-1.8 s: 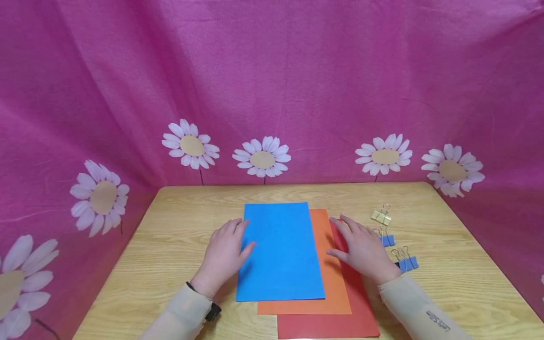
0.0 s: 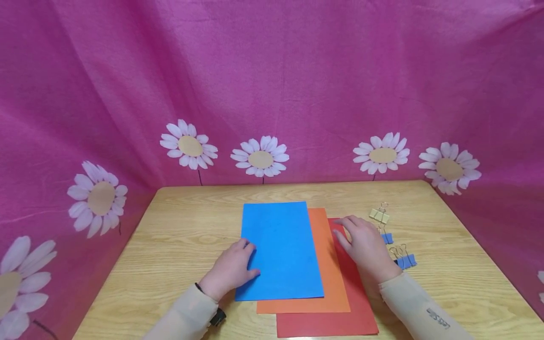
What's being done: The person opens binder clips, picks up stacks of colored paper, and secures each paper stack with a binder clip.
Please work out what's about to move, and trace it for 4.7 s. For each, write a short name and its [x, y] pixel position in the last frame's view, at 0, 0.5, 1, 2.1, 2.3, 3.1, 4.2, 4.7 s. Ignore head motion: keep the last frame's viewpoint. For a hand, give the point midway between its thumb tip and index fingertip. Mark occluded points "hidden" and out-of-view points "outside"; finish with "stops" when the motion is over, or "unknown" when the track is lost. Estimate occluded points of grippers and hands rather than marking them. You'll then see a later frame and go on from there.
right hand: [335, 225] [336, 225] [356, 213] [376, 194] [377, 192] [377, 198] [381, 204] [379, 203]

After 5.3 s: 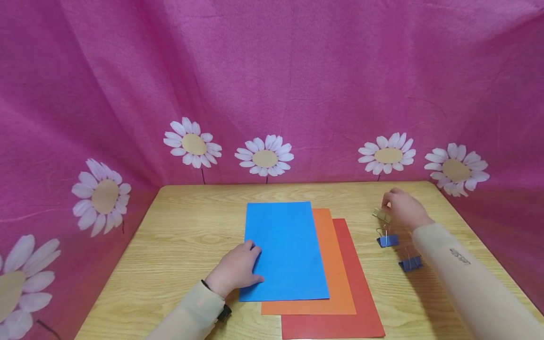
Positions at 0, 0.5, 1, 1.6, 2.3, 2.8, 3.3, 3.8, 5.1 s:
left hand: [266, 260] [266, 260] [266, 260] [266, 260] [267, 255] [261, 234] [258, 222] stops

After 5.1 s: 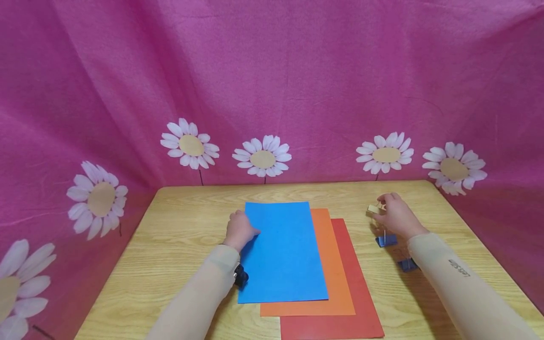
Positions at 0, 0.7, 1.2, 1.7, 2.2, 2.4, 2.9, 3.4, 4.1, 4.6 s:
yellow binder clip: [375, 209] [375, 209] [373, 207] [366, 206] [353, 206] [349, 207] [343, 212] [343, 213] [337, 213] [322, 211]
right hand: [374, 207] [374, 207] [373, 205] [367, 204] [355, 204] [351, 205] [345, 209] [345, 211] [339, 210] [324, 208]

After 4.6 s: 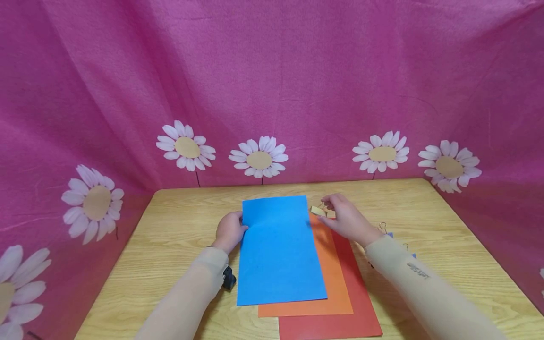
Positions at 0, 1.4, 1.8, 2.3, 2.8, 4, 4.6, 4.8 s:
yellow binder clip: [320, 211] [288, 205] [285, 201] [280, 197] [278, 196] [275, 198] stops
right hand: [321, 208] [293, 203] [291, 199] [286, 195] [284, 192] [278, 192] [277, 196] [277, 196]

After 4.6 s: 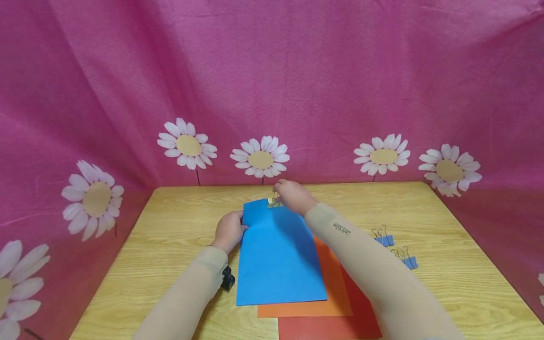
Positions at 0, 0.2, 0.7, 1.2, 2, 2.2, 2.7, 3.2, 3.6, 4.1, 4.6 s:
right hand: [278, 196] [278, 196] [277, 197] [278, 196] [278, 192] [281, 192] [295, 207] [308, 242] [312, 249] stops

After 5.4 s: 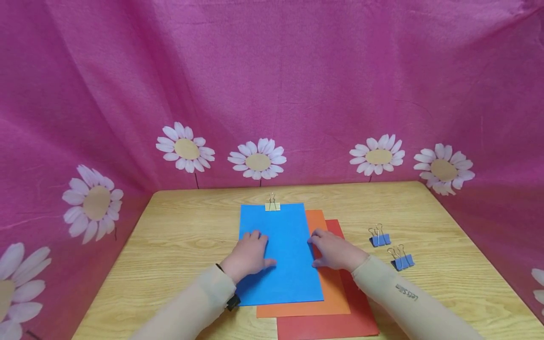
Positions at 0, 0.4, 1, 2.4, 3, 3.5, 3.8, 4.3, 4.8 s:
blue paper stack: [275, 250] [275, 250] [275, 250] [257, 250] [245, 248] [238, 247] [231, 245] [223, 242] [211, 241]
yellow binder clip: [273, 205] [273, 205] [273, 206] [258, 205] [249, 203] [244, 203] [238, 201] [230, 200] [221, 199]
left hand: [275, 246] [280, 263] [280, 265] [263, 262] [252, 258] [244, 256] [240, 254] [234, 249] [225, 245]

